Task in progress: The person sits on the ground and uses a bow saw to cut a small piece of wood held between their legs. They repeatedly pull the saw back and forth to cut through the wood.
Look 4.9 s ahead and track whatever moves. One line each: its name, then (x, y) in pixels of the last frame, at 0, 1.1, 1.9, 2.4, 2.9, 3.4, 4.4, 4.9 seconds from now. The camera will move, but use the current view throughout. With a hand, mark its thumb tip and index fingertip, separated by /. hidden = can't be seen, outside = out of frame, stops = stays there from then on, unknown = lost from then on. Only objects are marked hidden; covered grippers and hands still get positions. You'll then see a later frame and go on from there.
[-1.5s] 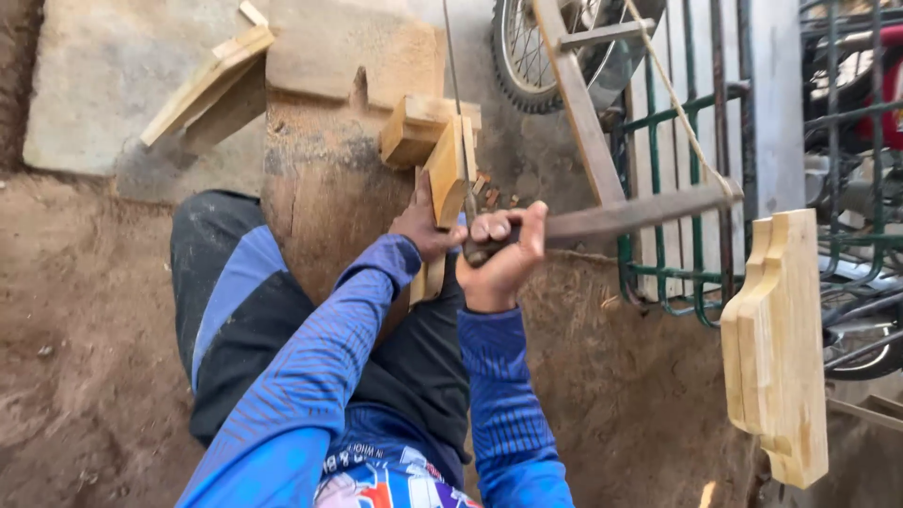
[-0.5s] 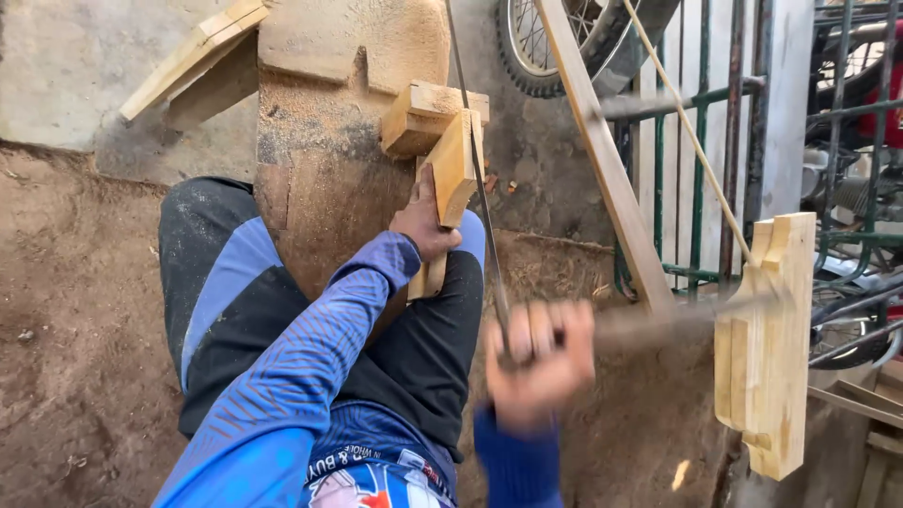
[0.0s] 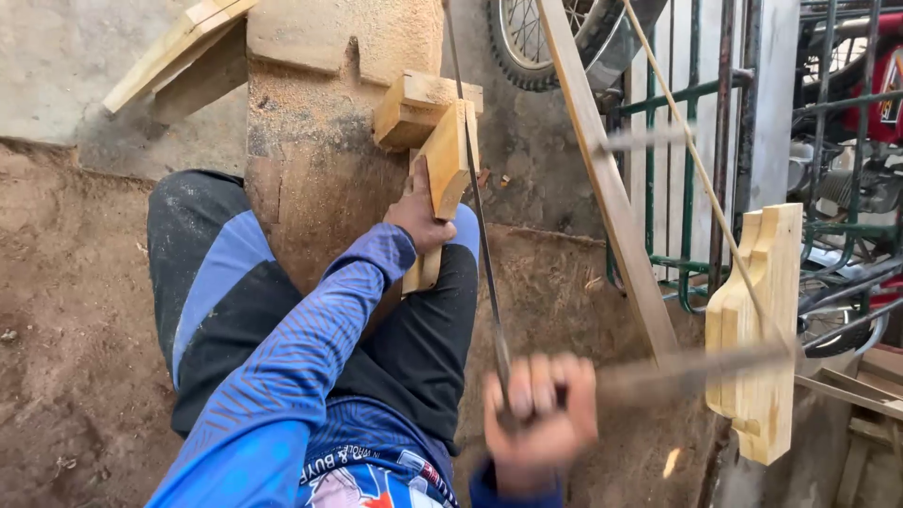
wooden bow saw: (598, 158) (603, 125) (604, 200) (602, 215) (609, 180) (608, 126) (599, 56) (596, 80)
left hand: (450, 230)/(412, 155) (448, 239)/(406, 179) (449, 240)/(405, 182) (452, 244)/(402, 182) (449, 255)/(407, 182) stops
right hand: (587, 359)/(559, 378) (556, 292)/(524, 309) (541, 402)/(516, 404) (539, 416)/(514, 419) (552, 381)/(527, 396) (559, 325)/(534, 339) (545, 212)/(522, 221) (558, 258)/(536, 285)

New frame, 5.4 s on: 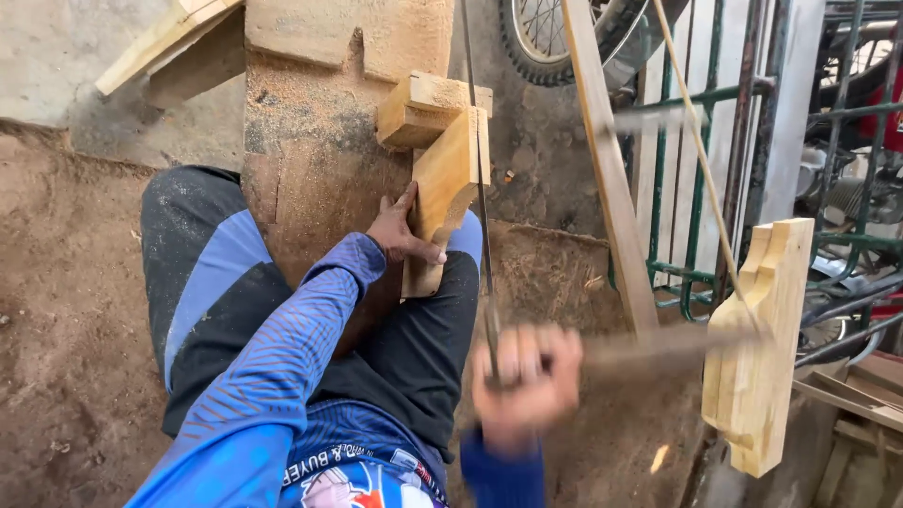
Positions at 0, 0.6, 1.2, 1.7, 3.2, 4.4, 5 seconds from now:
wooden bow saw: (598, 141) (607, 144) (619, 159) (604, 92) (626, 234) (601, 137) (618, 219)
left hand: (438, 262)/(406, 183) (445, 232)/(409, 171) (446, 234)/(410, 172) (443, 226)/(413, 174) (449, 230)/(421, 162) (456, 235)/(425, 160) (454, 238)/(421, 162)
right hand: (578, 344)/(546, 366) (557, 302)/(535, 329) (575, 352)/(542, 368) (530, 237)/(507, 257) (573, 469)/(542, 474) (568, 320)/(542, 346) (580, 441)/(553, 453)

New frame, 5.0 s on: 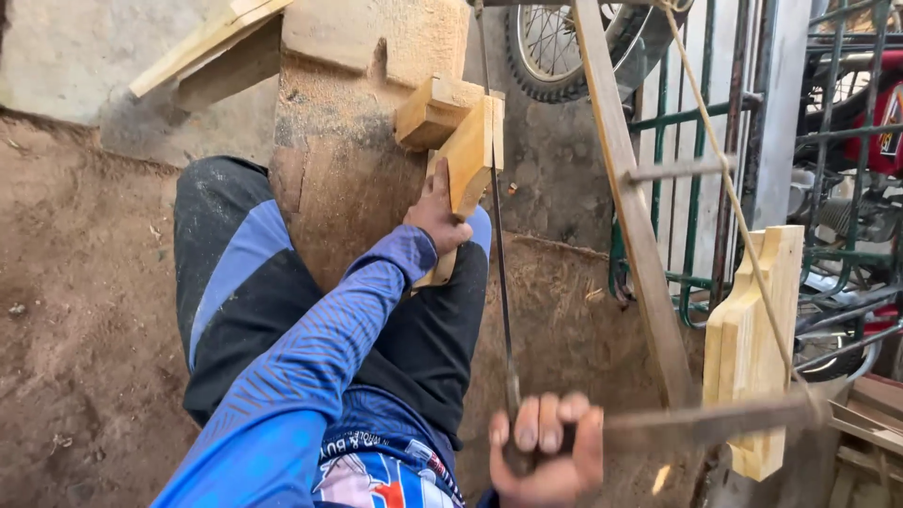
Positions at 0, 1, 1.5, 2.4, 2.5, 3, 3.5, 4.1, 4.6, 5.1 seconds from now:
wooden bow saw: (625, 181) (623, 151) (614, 112) (639, 225) (637, 213) (628, 224) (626, 209) (624, 218) (623, 206) (624, 140)
right hand: (595, 389)/(569, 404) (602, 363)/(571, 384) (605, 306)/(569, 329) (588, 448)/(546, 443) (588, 417)/(547, 420) (575, 422)/(538, 426) (565, 413)/(532, 417) (558, 414)/(531, 417) (561, 412)/(534, 416) (562, 338)/(536, 349)

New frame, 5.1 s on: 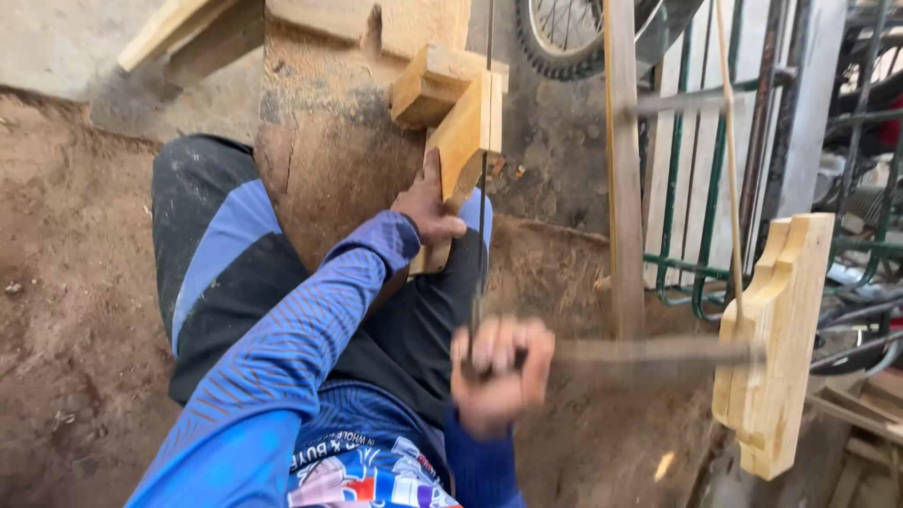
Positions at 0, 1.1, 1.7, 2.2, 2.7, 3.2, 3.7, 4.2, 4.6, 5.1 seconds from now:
wooden bow saw: (622, 134) (615, 72) (607, 80) (587, 45) (565, 7) (564, 28) (576, 18) (601, 99) (622, 149) (614, 114)
right hand: (548, 343)/(521, 353) (552, 272)/(528, 285) (569, 295)/(547, 318) (574, 232)/(550, 257) (580, 156)/(556, 173) (597, 197)/(573, 215) (586, 164)/(560, 179) (595, 316)/(567, 336) (608, 384)/(582, 406) (613, 363)/(584, 377)

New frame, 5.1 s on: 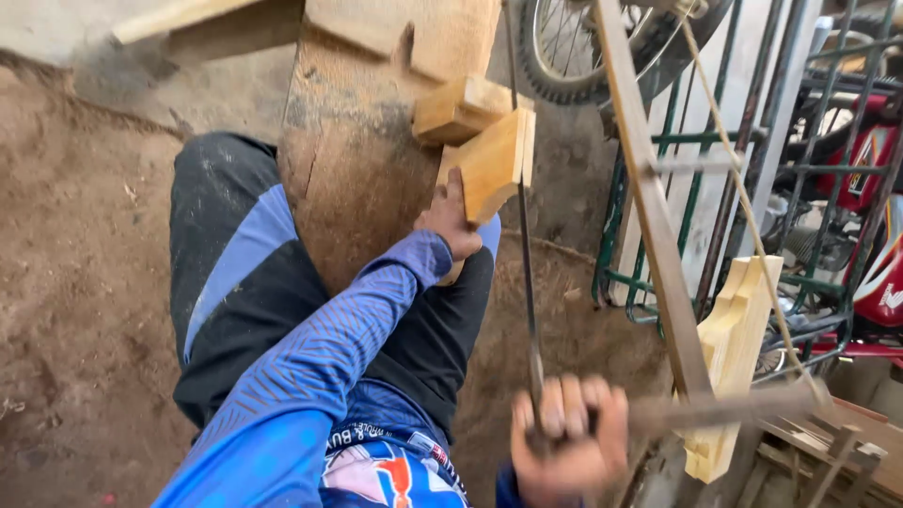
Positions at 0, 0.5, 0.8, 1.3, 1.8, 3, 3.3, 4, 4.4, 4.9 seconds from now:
wooden bow saw: (646, 172) (582, 52) (567, 44) (621, 87) (638, 191) (633, 174) (617, 255) (630, 166) (629, 218) (632, 190)
left hand: (473, 238)/(447, 170) (475, 228)/(444, 161) (471, 217)/(438, 147) (467, 212)/(443, 145) (465, 227)/(444, 152) (459, 232)/(440, 152) (461, 233)/(442, 152) stops
right hand: (619, 391)/(592, 402) (615, 206)/(591, 218) (615, 197)/(591, 212) (589, 252)/(562, 253) (560, 333)/(535, 346) (543, 269)/(517, 283) (534, 433)/(512, 429) (555, 321)/(529, 331) (569, 401)/(545, 409) (583, 366)/(558, 379)

